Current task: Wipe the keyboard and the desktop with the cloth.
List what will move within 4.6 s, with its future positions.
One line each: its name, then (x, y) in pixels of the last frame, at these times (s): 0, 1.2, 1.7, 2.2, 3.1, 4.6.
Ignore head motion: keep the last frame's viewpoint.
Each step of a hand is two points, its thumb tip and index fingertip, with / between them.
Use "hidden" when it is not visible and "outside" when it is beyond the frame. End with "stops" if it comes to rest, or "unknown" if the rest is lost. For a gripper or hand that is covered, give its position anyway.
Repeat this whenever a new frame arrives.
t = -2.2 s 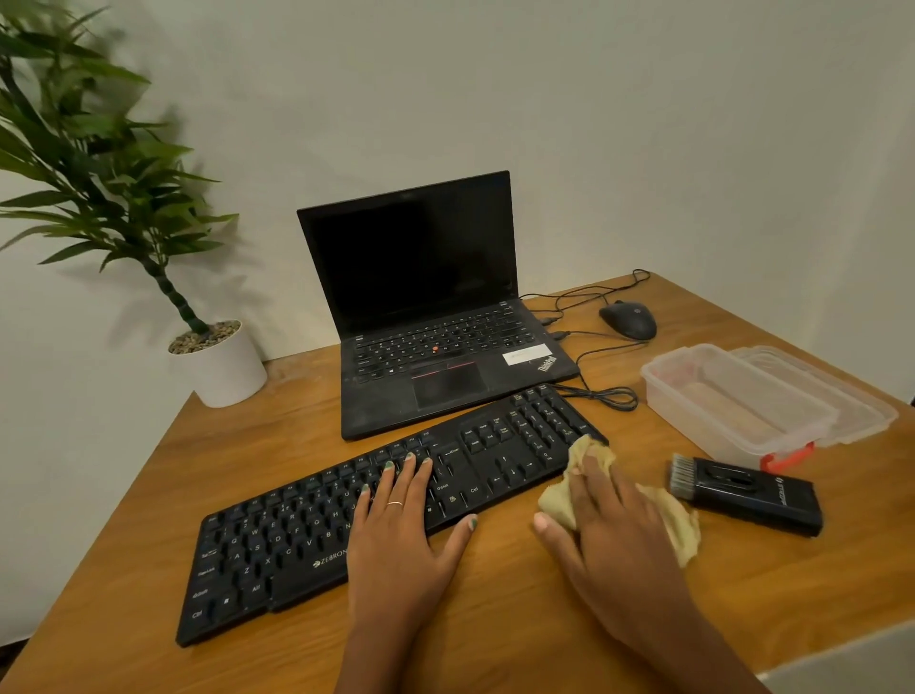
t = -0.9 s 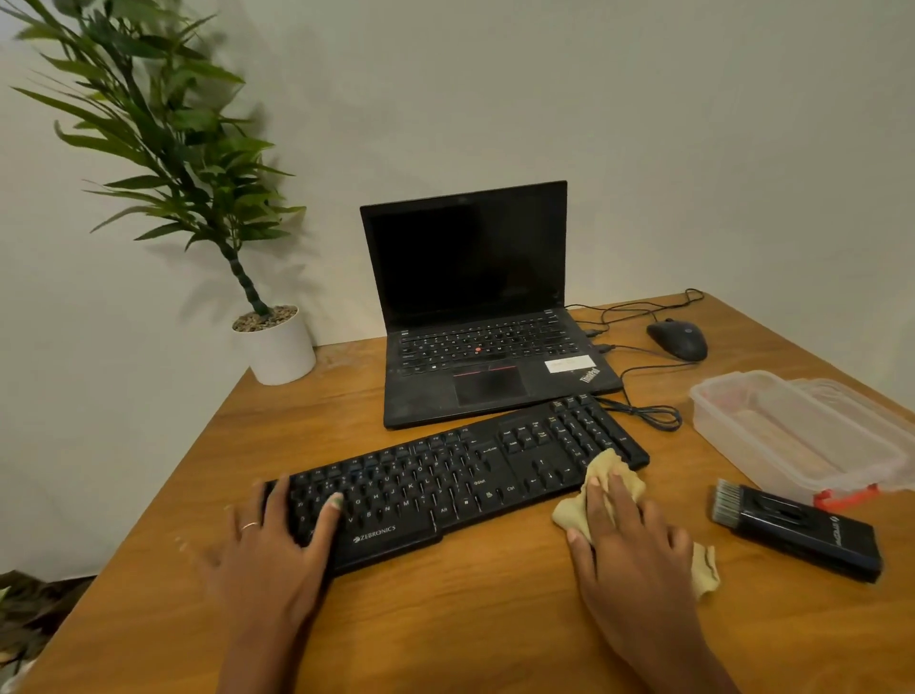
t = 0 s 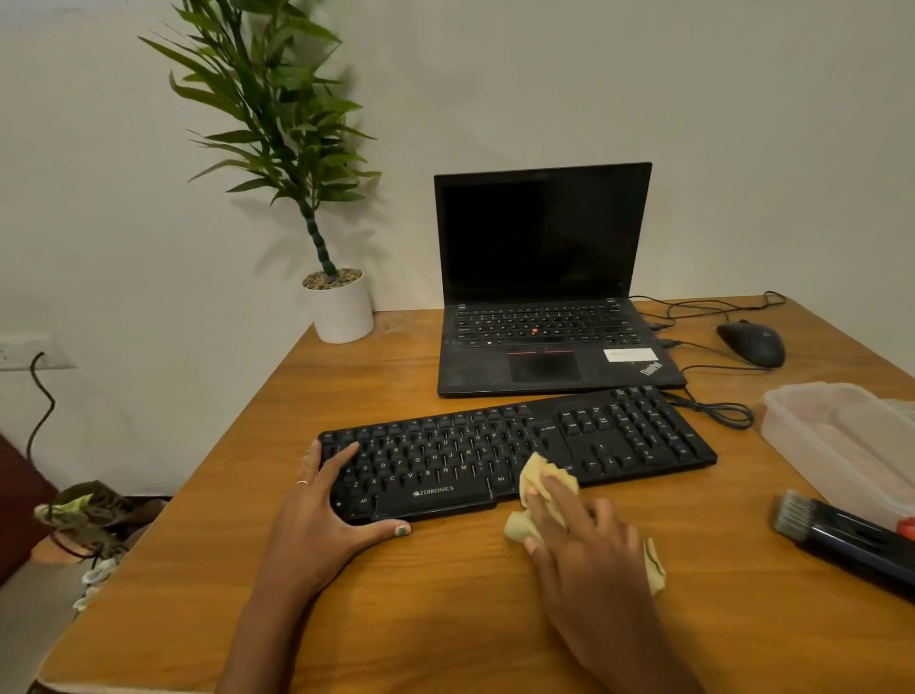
yellow cleaning cloth: (550, 498) (554, 491) (500, 506) (474, 514) (439, 480) (389, 429)
left hand: (408, 531)/(358, 439) (410, 504)/(358, 438) (408, 508)/(356, 438) (407, 508)/(354, 434) (287, 455)/(328, 426) (437, 506)/(437, 478)
right hand: (536, 536)/(532, 501) (525, 555)/(534, 492) (458, 566)/(457, 504) (462, 580)/(441, 518) (421, 558)/(394, 529) (388, 437)/(376, 420)

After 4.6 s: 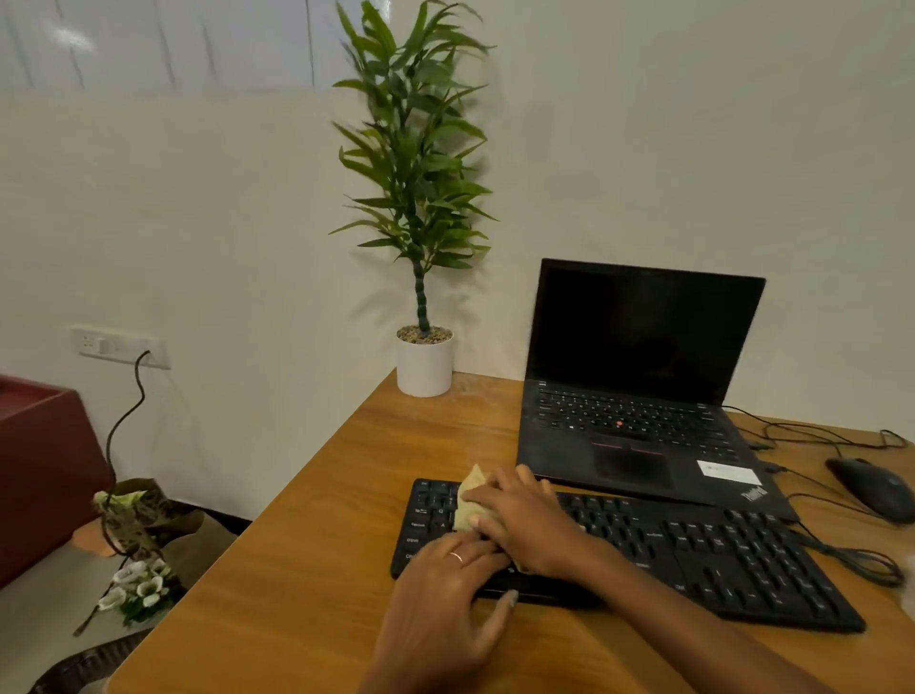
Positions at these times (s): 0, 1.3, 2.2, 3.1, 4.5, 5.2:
yellow cleaning cloth: (472, 501) (406, 503) (506, 475) (729, 692) (767, 682) (829, 673)
left hand: (520, 602)/(521, 568) (516, 589)/(521, 544) (518, 579)/(521, 531) (695, 629)/(700, 630) (710, 621)/(710, 605) (762, 600)/(814, 634)
right hand: (471, 510)/(458, 487) (416, 493)/(398, 512) (502, 470)/(487, 471) (773, 642)/(710, 614) (850, 649)/(837, 603) (783, 679)/(838, 600)

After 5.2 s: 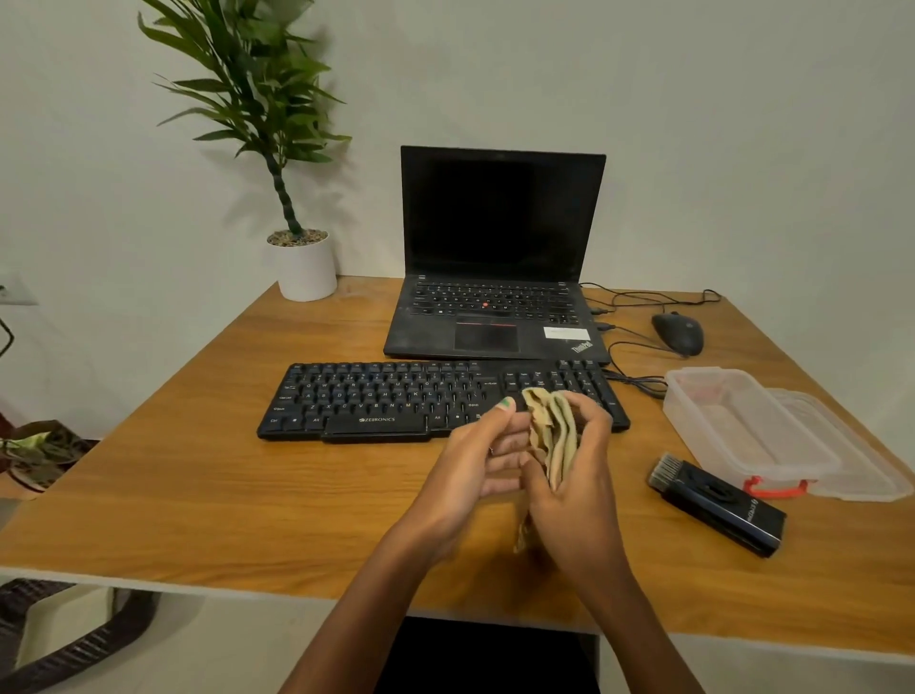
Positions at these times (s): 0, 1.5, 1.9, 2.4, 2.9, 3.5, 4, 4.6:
yellow cleaning cloth: (549, 441) (493, 446) (497, 442) (589, 444) (635, 446) (670, 428) (678, 436) (687, 418)
black keyboard: (443, 398) (496, 391) (497, 391) (478, 393) stops
left hand: (509, 400)/(543, 418) (397, 433)/(345, 372) (401, 418)/(349, 370) (592, 439)/(597, 414) (607, 401)/(634, 420) (628, 366)/(659, 390) (671, 436)/(644, 409) (607, 400)/(636, 399)
right hand: (526, 453)/(556, 391) (490, 443)/(486, 382) (483, 445)/(483, 389) (582, 380)/(570, 370) (653, 402)/(633, 395) (713, 391)/(692, 389) (740, 384)/(723, 385) (784, 396)/(778, 377)

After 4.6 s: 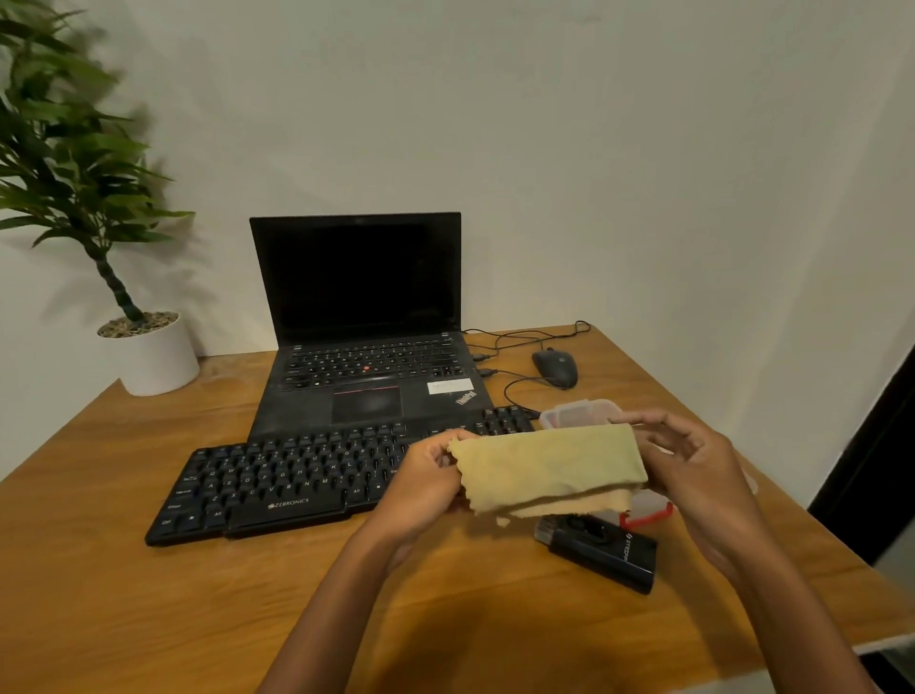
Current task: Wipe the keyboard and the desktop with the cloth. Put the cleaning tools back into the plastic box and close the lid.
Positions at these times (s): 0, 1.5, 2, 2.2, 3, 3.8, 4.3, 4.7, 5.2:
yellow cleaning cloth: (549, 468) (639, 442) (638, 449) (636, 449) (606, 437) stops
black retractable cleaning brush: (600, 550) (600, 550) (600, 550) (600, 550) (596, 542) (517, 523) (524, 524) (524, 526) (528, 532)
left hand: (475, 462)/(500, 457) (588, 437)/(611, 434) (593, 441)/(606, 432) (597, 440)/(604, 441) (536, 509)/(534, 492) (500, 493)/(487, 466) (521, 506)/(517, 482) (524, 505)/(499, 474) (526, 532)/(519, 474)
right hand: (623, 434)/(615, 415) (622, 472)/(605, 487) (623, 473)/(619, 506) (624, 473)/(618, 505) (604, 563)/(621, 531) (486, 584)/(529, 483) (499, 588)/(530, 501) (495, 587)/(528, 502) (501, 590)/(539, 500)

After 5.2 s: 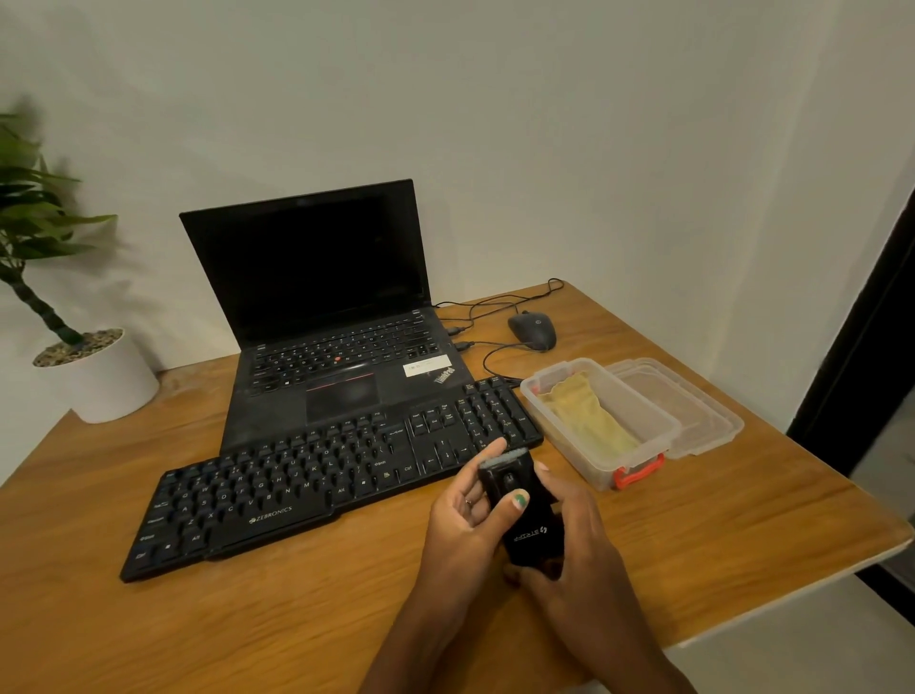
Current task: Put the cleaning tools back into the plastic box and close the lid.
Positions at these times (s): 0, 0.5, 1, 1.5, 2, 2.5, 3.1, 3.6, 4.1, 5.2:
black retractable cleaning brush: (522, 508) (526, 503) (606, 463) (592, 377) (579, 410) (602, 420) stops
clear plastic lid: (682, 405) (682, 405) (682, 405) (682, 405) (682, 405) (663, 392) (688, 398) (622, 395) (605, 414) (606, 415)
left hand: (520, 507)/(506, 449) (534, 502)/(517, 457) (561, 499)/(563, 454) (628, 474)/(563, 398) (615, 477)/(558, 402) (627, 479)/(564, 401) (624, 481)/(564, 404) (624, 481)/(559, 403) (623, 480)/(549, 404) (619, 508)/(633, 435)
right hand: (502, 569)/(528, 475) (500, 562)/(540, 462) (561, 492)/(619, 418) (573, 402)/(609, 338) (569, 412)/(588, 387) (670, 396)/(687, 376) (706, 426)/(748, 405) (643, 439)/(639, 402) (591, 480)/(586, 427) (640, 506)/(677, 442)

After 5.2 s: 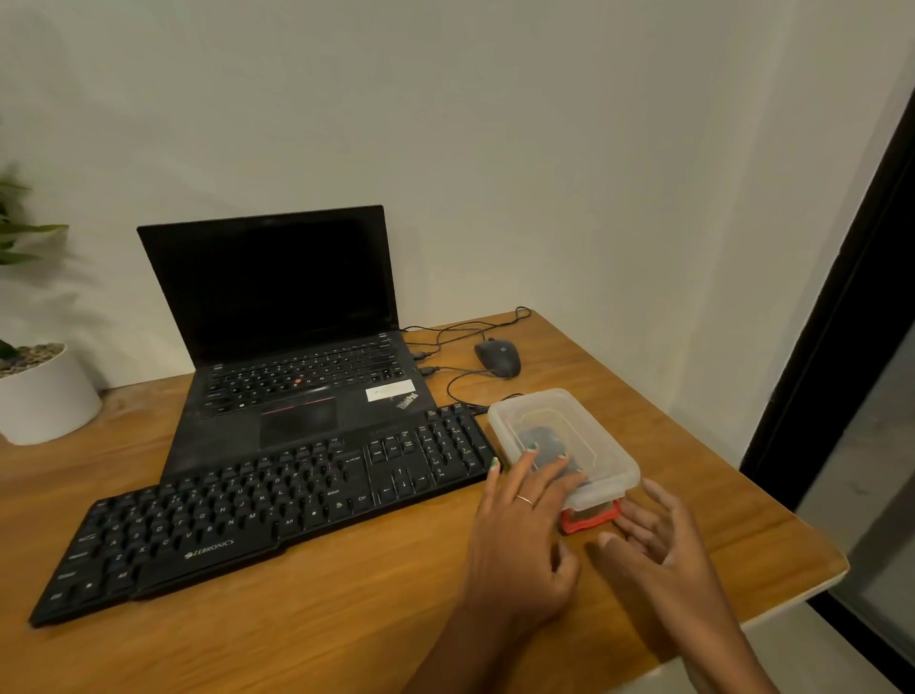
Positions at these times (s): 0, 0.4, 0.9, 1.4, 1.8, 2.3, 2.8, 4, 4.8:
black retractable cleaning brush: (549, 451) (549, 451) (549, 451) (569, 460) (611, 471) (630, 481) (626, 478) (592, 468) (595, 468)
clear plastic box with red latches: (563, 465) (558, 462) (553, 460) (575, 458) (606, 478) (627, 487) (621, 484) (586, 471) (587, 469)
clear plastic lid: (563, 445) (561, 444) (559, 441) (575, 443) (610, 456) (631, 468) (627, 465) (592, 453) (594, 453)
left hand: (573, 541)/(587, 466) (586, 502)/(581, 464) (575, 492)/(582, 463) (568, 515)/(584, 455) (509, 473)/(505, 443) (546, 483)/(546, 457) (548, 490)/(530, 445) (544, 461)/(522, 441) (537, 458)/(502, 422)
right hand: (594, 538)/(630, 473) (611, 509)/(625, 474) (605, 494)/(622, 462) (572, 498)/(600, 481) (674, 504)/(654, 468) (713, 509)/(687, 492) (710, 506)/(685, 489) (660, 499)/(642, 478) (655, 503)/(641, 476)

